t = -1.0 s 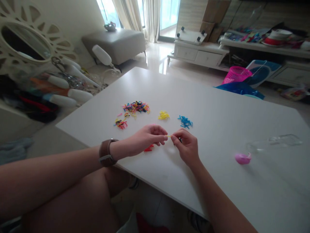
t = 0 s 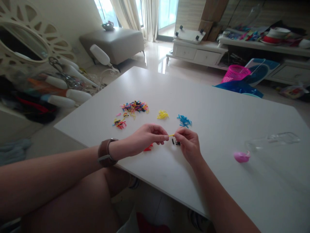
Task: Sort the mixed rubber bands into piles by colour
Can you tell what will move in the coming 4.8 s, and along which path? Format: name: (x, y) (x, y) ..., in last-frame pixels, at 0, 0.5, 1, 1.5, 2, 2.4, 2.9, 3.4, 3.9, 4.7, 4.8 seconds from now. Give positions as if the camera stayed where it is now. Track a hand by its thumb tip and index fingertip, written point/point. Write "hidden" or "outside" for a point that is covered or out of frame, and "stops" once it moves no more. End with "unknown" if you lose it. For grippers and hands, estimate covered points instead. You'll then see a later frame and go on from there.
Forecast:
yellow rubber band: (171, 135) (177, 132) (152, 120) (159, 115) hidden hidden hidden hidden hidden hidden hidden
left hand: (171, 139)/(168, 140) (172, 138)/(169, 139) (156, 117)/(153, 119) (159, 111)/(159, 112) (160, 113)/(164, 112) (172, 128)/(179, 126) (175, 125)/(176, 125) (178, 128)/(175, 129) (177, 127)/(174, 129) (174, 127)/(171, 128) (174, 129)/(171, 130)
right hand: (175, 134)/(176, 139) (187, 129)/(188, 133) (189, 128)/(187, 131) (192, 130)/(188, 132) (183, 131)/(182, 135) (172, 133)/(174, 134) (179, 131)/(179, 134) (180, 130)/(179, 132) (179, 130)/(178, 134) (178, 132)/(178, 137) (177, 132)/(176, 137)

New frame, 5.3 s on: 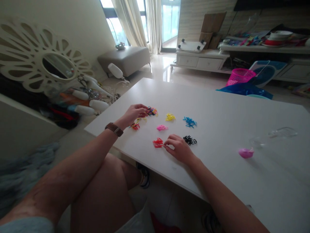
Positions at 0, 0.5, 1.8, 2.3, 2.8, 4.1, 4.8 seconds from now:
pink rubber band: hidden hidden hidden hidden (134, 119) (176, 131) (176, 130)
left hand: (148, 111)/(148, 110) (132, 125)/(131, 122) (131, 124)/(131, 123) (132, 123)/(132, 123) (133, 120)/(134, 119) (175, 129)/(174, 126) (176, 132)/(175, 131)
right hand: (165, 145)/(165, 148) (165, 144)/(165, 146) (168, 143)/(168, 146) (169, 143)/(168, 146) (169, 143)/(169, 146) (177, 131)/(178, 133) (179, 131)/(178, 133)

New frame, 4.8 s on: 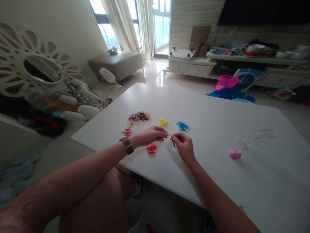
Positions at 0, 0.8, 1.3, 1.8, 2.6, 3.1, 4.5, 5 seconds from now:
pink rubber band: (170, 135) (170, 136) (171, 131) (172, 135) (175, 132) (173, 132) (176, 135) (173, 135)
left hand: (169, 137)/(168, 136) (170, 137)/(167, 138) (165, 133)/(161, 134) (172, 138)/(171, 137) (171, 134)/(169, 135) (171, 134)/(167, 135) (175, 137)/(173, 138) (175, 138)/(171, 139)
right hand: (172, 136)/(171, 138) (171, 135)/(172, 137) (180, 132)/(180, 134) (175, 134)/(175, 137) (181, 132)/(181, 133) (178, 132)/(178, 133) (178, 134)/(179, 136) (174, 137)/(174, 135)

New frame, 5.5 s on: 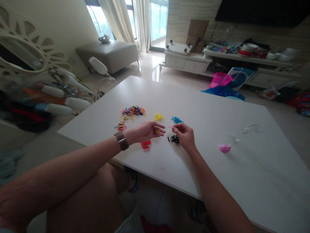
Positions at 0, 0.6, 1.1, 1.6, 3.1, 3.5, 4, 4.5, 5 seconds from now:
pink rubber band: (170, 127) (165, 130) (154, 126) hidden hidden hidden hidden hidden hidden
left hand: (161, 127)/(165, 128) (142, 117)/(146, 110) (146, 123)/(152, 114) (153, 130)/(156, 124) (153, 128)/(154, 126) stops
right hand: (173, 128)/(173, 128) (169, 132)/(167, 134) (155, 125)/(154, 126) (155, 130)/(151, 127) (156, 127)/(156, 129) (160, 124)/(161, 126) (159, 127)/(157, 128) (157, 127)/(157, 128) (162, 125)/(163, 128)

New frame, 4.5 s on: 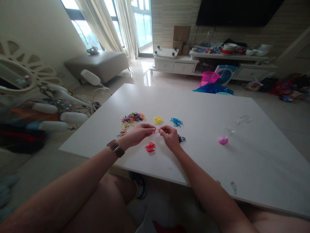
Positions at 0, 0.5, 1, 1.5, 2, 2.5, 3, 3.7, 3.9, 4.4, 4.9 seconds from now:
yellow rubber band: (157, 130) (159, 128) (161, 131) (160, 120) hidden hidden hidden hidden hidden hidden hidden
black rubber band: hidden hidden hidden hidden (149, 128) (155, 127) (158, 125) (155, 123) stops
left hand: (158, 130)/(156, 130) (156, 130)/(154, 130) (154, 126)/(153, 127) (145, 121)/(146, 119) (149, 129)/(149, 124) (156, 125)/(155, 126) (157, 127)/(157, 127) (150, 123)/(149, 125) (152, 124)/(151, 125) (150, 122)/(151, 123) (153, 125)/(153, 126)
right hand: (159, 129)/(159, 131) (163, 128)/(164, 130) (163, 130)/(162, 134) (161, 119)/(161, 121) (152, 129)/(150, 127) (158, 127)/(158, 129) (160, 125)/(161, 127) (162, 123)/(163, 125) (162, 124)/(163, 126) (162, 124)/(162, 126) (160, 126)/(160, 126)

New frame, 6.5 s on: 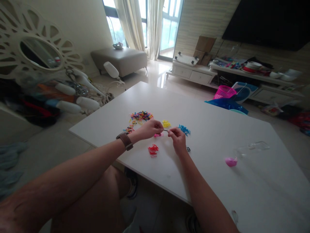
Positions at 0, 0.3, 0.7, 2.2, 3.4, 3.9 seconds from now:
black rubber band: (166, 131) (164, 131) (165, 129) (188, 148) hidden hidden
left hand: (163, 131)/(163, 132) (163, 131)/(163, 133) (162, 129)/(161, 131) (128, 120)/(127, 120) (131, 124)/(130, 127) (132, 125)/(129, 126)
right hand: (169, 131)/(169, 133) (167, 131)/(166, 133) (168, 130)/(169, 133) (190, 146)/(191, 145) (167, 133)/(165, 131) (161, 135)/(158, 136)

